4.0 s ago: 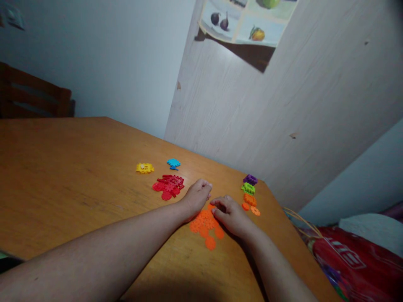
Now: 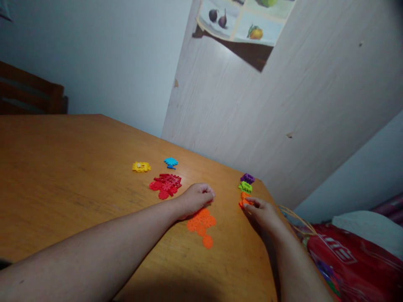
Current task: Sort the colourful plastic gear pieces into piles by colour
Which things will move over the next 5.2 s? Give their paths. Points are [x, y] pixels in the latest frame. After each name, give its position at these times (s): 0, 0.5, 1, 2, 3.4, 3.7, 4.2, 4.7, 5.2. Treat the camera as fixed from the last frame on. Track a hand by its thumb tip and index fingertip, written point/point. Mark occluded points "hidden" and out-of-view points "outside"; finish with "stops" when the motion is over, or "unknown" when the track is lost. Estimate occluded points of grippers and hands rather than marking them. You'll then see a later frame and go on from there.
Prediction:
orange gear piece: [212, 221] [212, 221] [212, 221] [212, 221] [211, 220] [219, 212] [245, 201] hidden hidden

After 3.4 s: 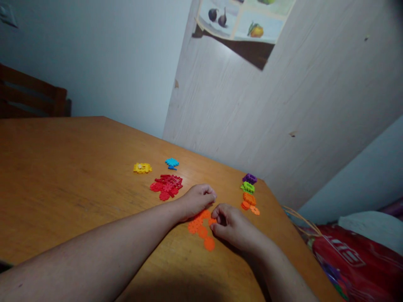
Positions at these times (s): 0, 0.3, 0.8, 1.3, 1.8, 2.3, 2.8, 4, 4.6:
orange gear piece: [212, 221] [221, 214] [247, 202] hidden hidden hidden hidden hidden hidden
orange gear piece: hidden [206, 214] [206, 214] [206, 214] [208, 215] [218, 213] [247, 202] hidden hidden
left hand: [216, 199]/[215, 200] [215, 200]/[214, 201] [216, 199]/[215, 201] [215, 198]/[214, 200] [215, 195]/[213, 195] [215, 196]/[213, 195] [214, 198]/[214, 197] [215, 197]/[214, 196] [216, 191]/[212, 195]
right hand: [216, 228]/[215, 222] [223, 212]/[225, 214] [247, 200]/[251, 203] [244, 202]/[246, 205] [212, 222]/[207, 215] [220, 211]/[222, 212] [248, 199]/[251, 203] unknown

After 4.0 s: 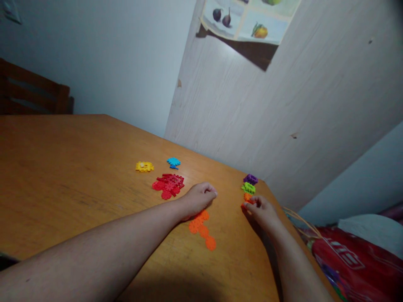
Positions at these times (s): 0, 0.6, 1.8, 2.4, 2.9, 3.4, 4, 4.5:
orange gear piece: [205, 216] [206, 216] [224, 199] [249, 202] [250, 206] [249, 205] [248, 205] hidden

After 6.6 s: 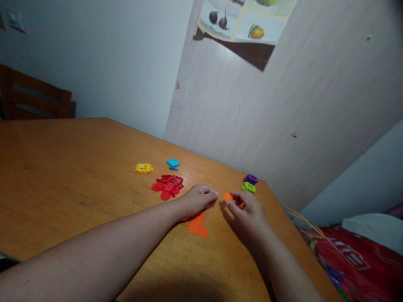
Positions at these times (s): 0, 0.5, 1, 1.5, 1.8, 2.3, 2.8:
orange gear piece: [228, 198] [249, 200] hidden hidden hidden hidden hidden
orange gear piece: [203, 232] [203, 232] [203, 232] [204, 231] [224, 211] [248, 200] hidden
left hand: [220, 196]/[215, 201] [219, 195]/[214, 197] [219, 192]/[214, 196] [218, 190]/[213, 195] [218, 191]/[214, 195] [217, 193]/[214, 195] [215, 185]/[213, 191]
right hand: [229, 203]/[230, 197] [250, 203]/[251, 204] unknown

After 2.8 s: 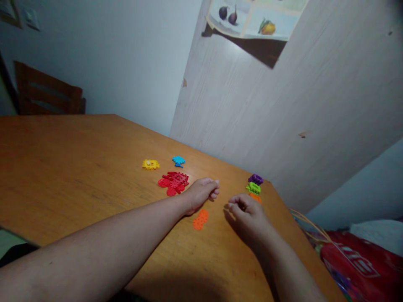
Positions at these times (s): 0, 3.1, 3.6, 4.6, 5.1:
orange gear piece: [204, 215] [253, 201] hidden hidden hidden
left hand: [220, 183]/[218, 190] [221, 196]/[220, 193] [216, 180]/[215, 186] [219, 200]/[220, 196] [218, 199]/[218, 191]

